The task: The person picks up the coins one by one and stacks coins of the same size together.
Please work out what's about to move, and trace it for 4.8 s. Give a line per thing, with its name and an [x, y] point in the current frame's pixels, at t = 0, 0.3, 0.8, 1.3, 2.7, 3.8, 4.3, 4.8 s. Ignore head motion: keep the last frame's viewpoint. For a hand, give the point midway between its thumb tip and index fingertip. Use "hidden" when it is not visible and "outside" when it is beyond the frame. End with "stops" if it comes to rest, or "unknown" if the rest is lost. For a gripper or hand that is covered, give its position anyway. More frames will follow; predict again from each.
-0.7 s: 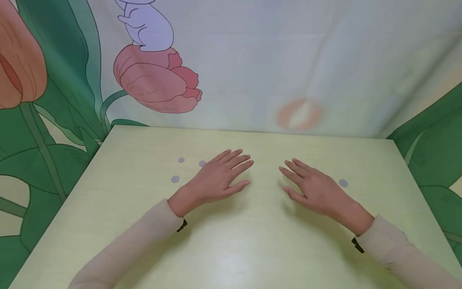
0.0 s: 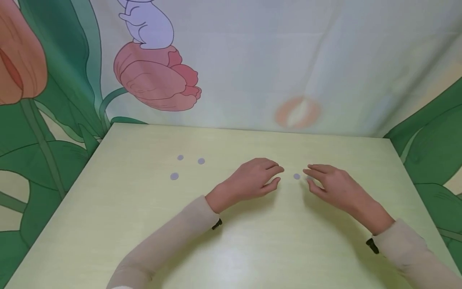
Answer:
large silver coin: [341, 181] [341, 181] [341, 181] [341, 181] [341, 181] [341, 181] [340, 184] [337, 190]
left hand: [270, 173] [284, 172] [305, 170] [319, 165] [323, 175] [322, 175] [321, 178] [314, 182]
right hand: [294, 173] [305, 176] [325, 179] [332, 175] [329, 176] [326, 176] [326, 178] [323, 186]

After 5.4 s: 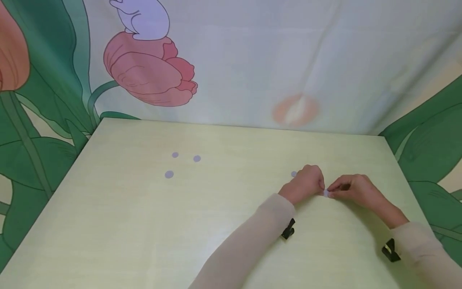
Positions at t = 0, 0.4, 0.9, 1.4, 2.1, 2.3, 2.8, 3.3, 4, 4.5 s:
large silver coin: [326, 193] [317, 193] [303, 190] [287, 187] [264, 179] [261, 178] [260, 177] [258, 174] [255, 172] [252, 171]
left hand: [308, 188] [299, 187] [287, 184] [273, 181] [253, 174] [251, 173] [249, 172] [247, 170] [245, 168] [243, 167]
right hand: [313, 187] [304, 188] [292, 186] [278, 184] [259, 176] [256, 174] [255, 172] [251, 169] stops

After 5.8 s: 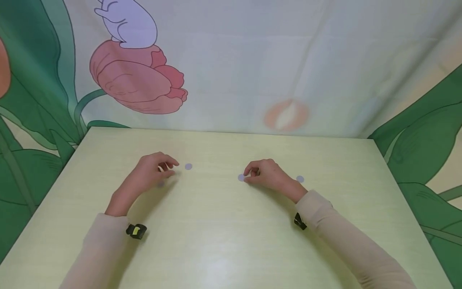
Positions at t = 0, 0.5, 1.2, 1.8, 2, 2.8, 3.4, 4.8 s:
large silver coin: [160, 184] [160, 184] [160, 184] [161, 184] [161, 184] [172, 177] [183, 170] [214, 167]
left hand: [177, 167] [162, 173] [165, 181] [166, 180] [166, 180] [175, 175] [184, 170] [211, 166]

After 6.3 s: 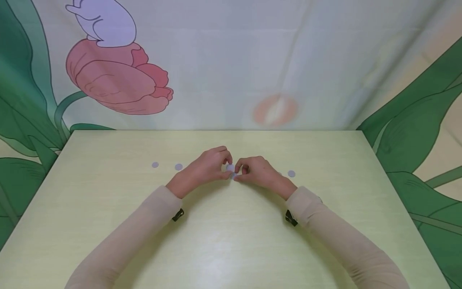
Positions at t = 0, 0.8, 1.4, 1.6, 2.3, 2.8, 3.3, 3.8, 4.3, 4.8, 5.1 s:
right hand: [230, 173] [230, 173] [230, 172] [230, 172] [230, 172] [231, 172] [233, 174] [231, 174] [241, 169] [276, 158] [283, 164]

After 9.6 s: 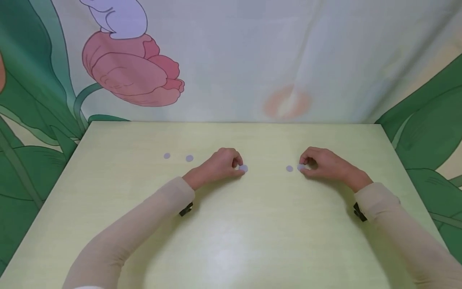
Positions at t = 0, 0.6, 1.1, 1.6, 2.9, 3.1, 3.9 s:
large silver coin: [302, 167] [302, 167] [300, 167] [295, 171] [282, 168] [280, 168] [271, 166]
right hand: [289, 166] [290, 165] [288, 167] [284, 169] [271, 167] [270, 167] [263, 167]

